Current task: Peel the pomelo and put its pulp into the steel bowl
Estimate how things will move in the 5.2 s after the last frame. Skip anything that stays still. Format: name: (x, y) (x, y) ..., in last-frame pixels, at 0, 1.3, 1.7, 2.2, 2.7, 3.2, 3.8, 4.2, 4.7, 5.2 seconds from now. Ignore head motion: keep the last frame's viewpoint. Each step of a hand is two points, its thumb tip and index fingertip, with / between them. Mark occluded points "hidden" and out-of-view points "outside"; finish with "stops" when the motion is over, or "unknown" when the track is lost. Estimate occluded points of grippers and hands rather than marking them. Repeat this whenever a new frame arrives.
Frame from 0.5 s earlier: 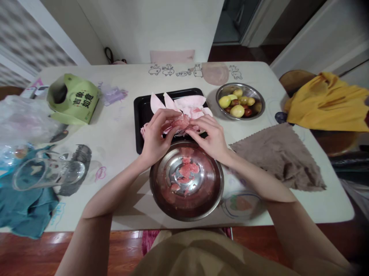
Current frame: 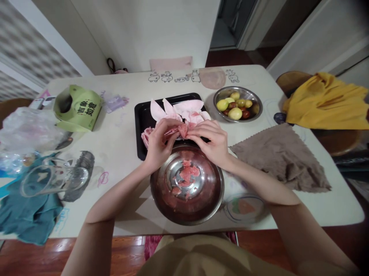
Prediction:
pink pomelo segment: (180, 130) (178, 131) (177, 128) (185, 117) (183, 119) (183, 124) (173, 149) (175, 151) stops
left hand: (180, 133)/(182, 126) (185, 137)/(181, 125) (187, 138)/(179, 121) (188, 123)/(189, 110) (183, 123)/(183, 111) (182, 128)/(180, 118) (180, 156)/(169, 147) (184, 158)/(173, 150) (180, 156)/(174, 150) (181, 156)/(176, 148)
right hand: (187, 135)/(185, 137) (190, 138)/(186, 136) (189, 139)/(183, 138) (192, 121)/(192, 123) (194, 121)/(195, 124) (198, 124)/(192, 127) (185, 153)/(184, 154) (185, 156)/(187, 157) (192, 150)/(190, 155) (188, 155)/(190, 158)

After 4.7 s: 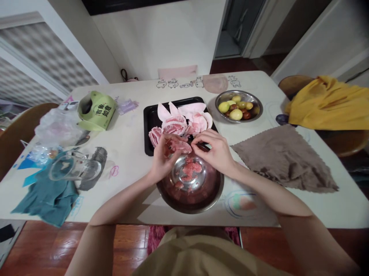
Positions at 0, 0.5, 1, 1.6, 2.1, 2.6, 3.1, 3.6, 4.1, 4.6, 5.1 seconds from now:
pink pomelo segment: (179, 145) (180, 146) (179, 148) (183, 150) (188, 144) (185, 145) (181, 139) (182, 139) (182, 141) stops
left hand: (183, 149)/(178, 143) (184, 149)/(179, 142) (185, 149)/(179, 140) (190, 155)/(185, 139) (187, 159)/(187, 140) (187, 151)/(187, 143) (183, 145)/(178, 138) (182, 144)/(178, 136) (183, 148)/(179, 137) stops
right hand: (194, 144)/(193, 148) (190, 148)/(192, 151) (192, 152)/(186, 153) (191, 150)/(185, 146) (193, 143)/(190, 144) (190, 145)/(188, 145) (191, 149)/(187, 148) (192, 148)/(189, 148) (191, 151)/(188, 153) (190, 151)/(187, 154) (191, 151)/(190, 155)

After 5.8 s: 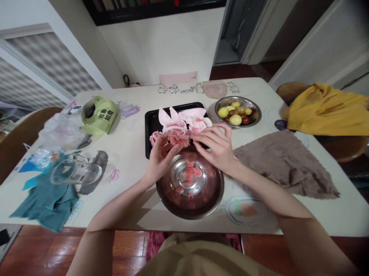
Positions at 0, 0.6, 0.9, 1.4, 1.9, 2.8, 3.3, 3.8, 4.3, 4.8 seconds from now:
pink pomelo segment: (179, 140) (180, 141) (180, 141) (181, 142) (181, 145) (183, 151) (184, 158) (185, 159) (187, 162) (189, 157)
left hand: (180, 146)/(175, 139) (182, 149)/(175, 141) (181, 148)/(175, 141) (181, 148)/(174, 142) (184, 151)/(182, 138) (185, 152)/(184, 144) (184, 159)/(191, 150) (186, 160)/(189, 150) (183, 160)/(192, 156) (184, 158)/(186, 153)
right hand: (196, 140)/(191, 139) (193, 147)/(191, 150) (195, 145)/(194, 150) (193, 149)/(192, 154) (205, 130)/(199, 132) (191, 150)/(185, 149) (191, 159)/(185, 161) (187, 160)/(186, 159) (195, 158)/(192, 165) (196, 152)/(194, 156)

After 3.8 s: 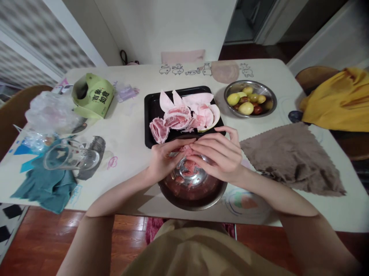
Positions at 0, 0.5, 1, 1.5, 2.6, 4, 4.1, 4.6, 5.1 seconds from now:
pink pomelo segment: (188, 150) (191, 155) (194, 149) (193, 151) (189, 156) (195, 157) (199, 154) (200, 151) (194, 154)
left hand: (189, 152)/(193, 141) (187, 151)/(197, 148) (188, 149)/(190, 144) (191, 151)/(192, 148) (184, 155)/(191, 147) (184, 150)/(187, 137) (185, 150)/(190, 138) (195, 161)/(194, 157) (195, 159)/(195, 151)
right hand: (191, 152)/(190, 151) (201, 150)/(197, 158) (202, 144)/(200, 148) (202, 146)/(197, 148) (199, 167)/(189, 164) (205, 166)/(195, 160) (207, 163)/(197, 156) (206, 155)/(197, 150) (204, 151)/(193, 147)

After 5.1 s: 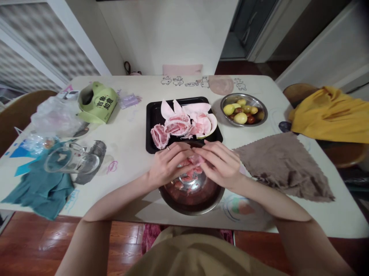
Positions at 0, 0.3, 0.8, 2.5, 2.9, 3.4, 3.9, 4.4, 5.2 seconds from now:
pink pomelo segment: (194, 159) (191, 153) (190, 154) (196, 163) (195, 155) (191, 154) (193, 154) (194, 150) (197, 163)
left hand: (195, 163)/(195, 156) (188, 154)/(188, 148) (193, 158)/(195, 152) (191, 168)/(193, 167) (195, 161)/(192, 151) (194, 159)/(193, 150) (194, 159)/(194, 146) (195, 160)/(190, 153) (192, 167)/(195, 170)
right hand: (204, 156)/(194, 152) (197, 155)/(192, 150) (200, 157)/(191, 153) (209, 172)/(198, 167) (208, 154)/(198, 153) (197, 159)/(192, 156) (200, 156)/(195, 156) (199, 155)/(192, 152) (200, 163)/(195, 165)

